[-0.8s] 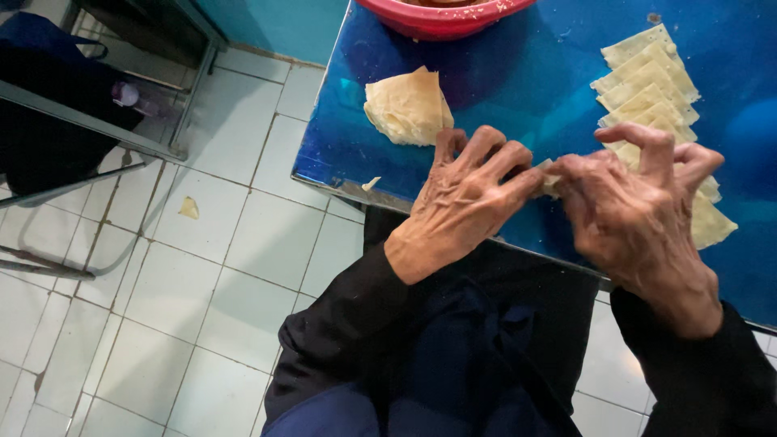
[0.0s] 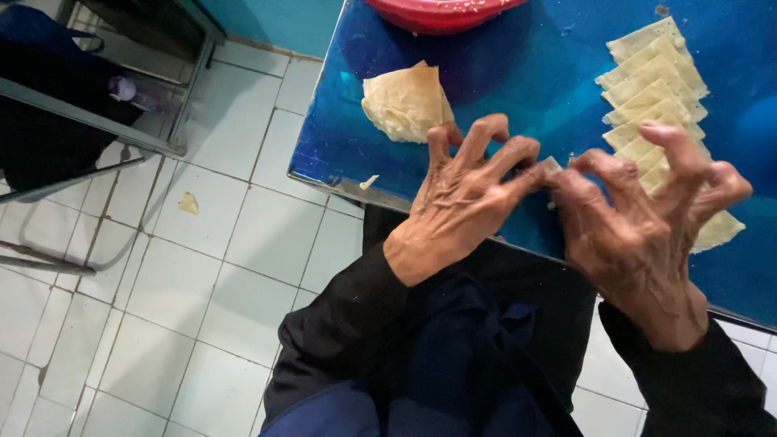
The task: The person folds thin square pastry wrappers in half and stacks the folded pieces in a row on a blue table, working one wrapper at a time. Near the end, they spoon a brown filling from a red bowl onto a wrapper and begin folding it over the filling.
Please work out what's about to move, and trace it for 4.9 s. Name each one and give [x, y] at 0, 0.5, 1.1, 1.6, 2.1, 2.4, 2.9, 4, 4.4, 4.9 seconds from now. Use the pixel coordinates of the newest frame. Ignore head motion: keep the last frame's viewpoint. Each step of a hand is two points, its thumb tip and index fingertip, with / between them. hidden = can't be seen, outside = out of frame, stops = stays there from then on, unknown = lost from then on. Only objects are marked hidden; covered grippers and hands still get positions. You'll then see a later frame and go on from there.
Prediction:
small rolled pastry: [550, 171] [539, 144] [503, 98] [468, 95] stops
thin pastry wrapper: [716, 227] [716, 227] [716, 227] [716, 227] [676, 212] [680, 213] outside [544, 182] stops
left hand: [518, 190]/[537, 168] [471, 149]/[502, 106] [443, 120]/[444, 74] [471, 145]/[466, 94] [588, 238]/[655, 214] [599, 238]/[668, 197] [600, 247]/[671, 190] [511, 205]/[508, 166] [508, 213]/[506, 160] [513, 210]/[508, 158]
right hand: [568, 188]/[560, 177] [537, 191]/[569, 128] [539, 119]/[535, 97] [747, 244]/[728, 254] [663, 246]/[680, 236] [677, 238]/[696, 234] outside outside outside outside

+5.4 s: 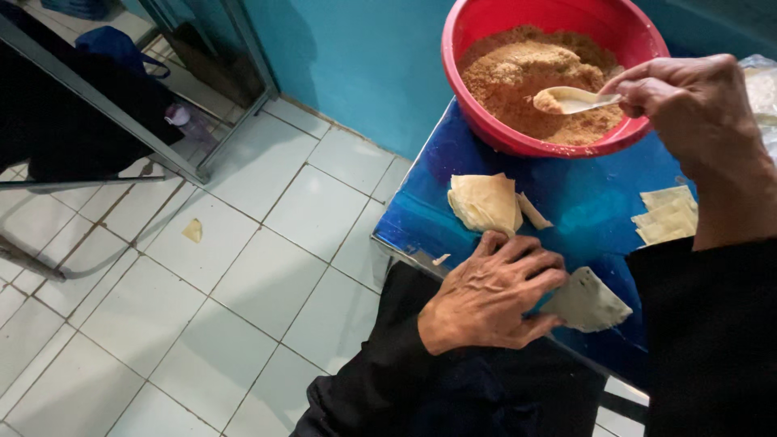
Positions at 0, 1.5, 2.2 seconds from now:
white plastic spoon: [575, 101] [621, 315] [618, 318]
left hand: [556, 326]/[560, 277] [543, 330]/[545, 313] [541, 327]/[551, 323]
right hand: [633, 82]/[614, 91] [651, 330]/[649, 316] [657, 334]/[654, 322]

